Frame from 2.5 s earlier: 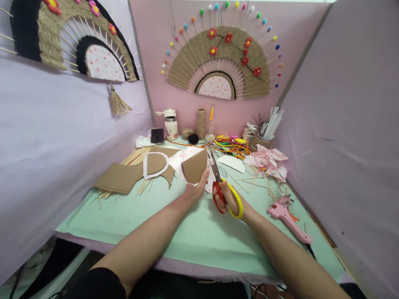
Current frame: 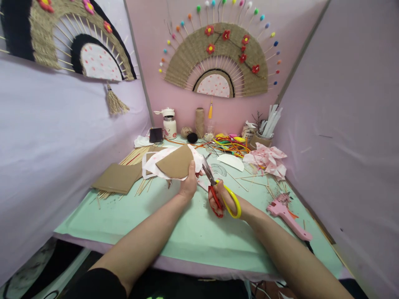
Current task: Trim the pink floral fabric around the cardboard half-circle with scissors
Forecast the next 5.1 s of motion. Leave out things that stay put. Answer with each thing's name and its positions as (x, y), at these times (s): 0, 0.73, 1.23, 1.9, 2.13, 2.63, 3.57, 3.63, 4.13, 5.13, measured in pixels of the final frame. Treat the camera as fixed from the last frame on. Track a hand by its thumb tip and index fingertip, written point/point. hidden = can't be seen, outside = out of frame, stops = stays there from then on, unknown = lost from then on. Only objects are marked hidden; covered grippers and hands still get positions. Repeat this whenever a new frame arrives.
red and yellow handled scissors: (215, 187) (215, 186) (218, 182) (220, 181) (220, 181) (220, 181) (220, 181) (220, 181) (220, 181) (217, 183)
cardboard half-circle on pink floral fabric: (176, 162) (179, 162) (182, 160) (187, 158) stops
right hand: (220, 180)/(211, 199) (218, 181)/(210, 197) (218, 177)/(214, 194) (221, 175)/(216, 191) (221, 175)/(216, 190) (225, 176)/(215, 189) (223, 174)/(216, 191) (223, 175)/(216, 191) (221, 176)/(216, 192) (226, 175)/(212, 195)

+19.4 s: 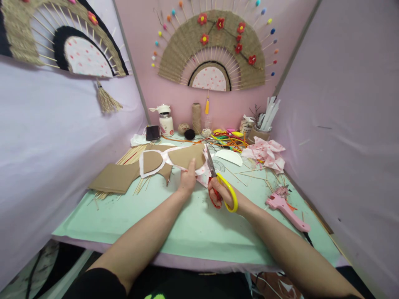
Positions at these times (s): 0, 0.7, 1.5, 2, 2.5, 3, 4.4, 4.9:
right hand: (211, 178)/(210, 191) (212, 177)/(210, 191) (211, 177)/(210, 192) (211, 178)/(210, 191) (211, 178)/(210, 191) (212, 177)/(210, 190) (218, 172)/(211, 186) (218, 171)/(212, 186)

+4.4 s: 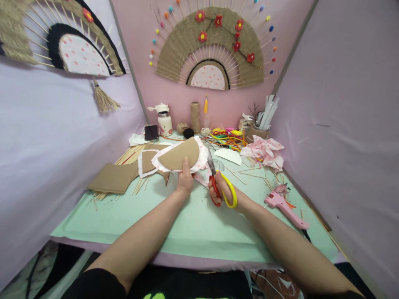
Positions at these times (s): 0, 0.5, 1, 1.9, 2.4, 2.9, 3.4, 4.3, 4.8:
red and yellow handled scissors: (215, 176) (216, 175) (218, 173) (218, 172) (216, 175) (213, 182) (211, 181) (214, 185) (216, 188)
cardboard half-circle on pink floral fabric: hidden (182, 155) (186, 154) (189, 152) (186, 164) (180, 174) (174, 175) (179, 181) (181, 185)
right hand: (217, 171)/(210, 185) (217, 170)/(212, 185) (220, 167)/(213, 183) (221, 163)/(213, 182) (219, 164)/(212, 184) (210, 175)/(211, 193) (210, 176)/(207, 191) (213, 178)/(213, 198) (213, 181)/(217, 199)

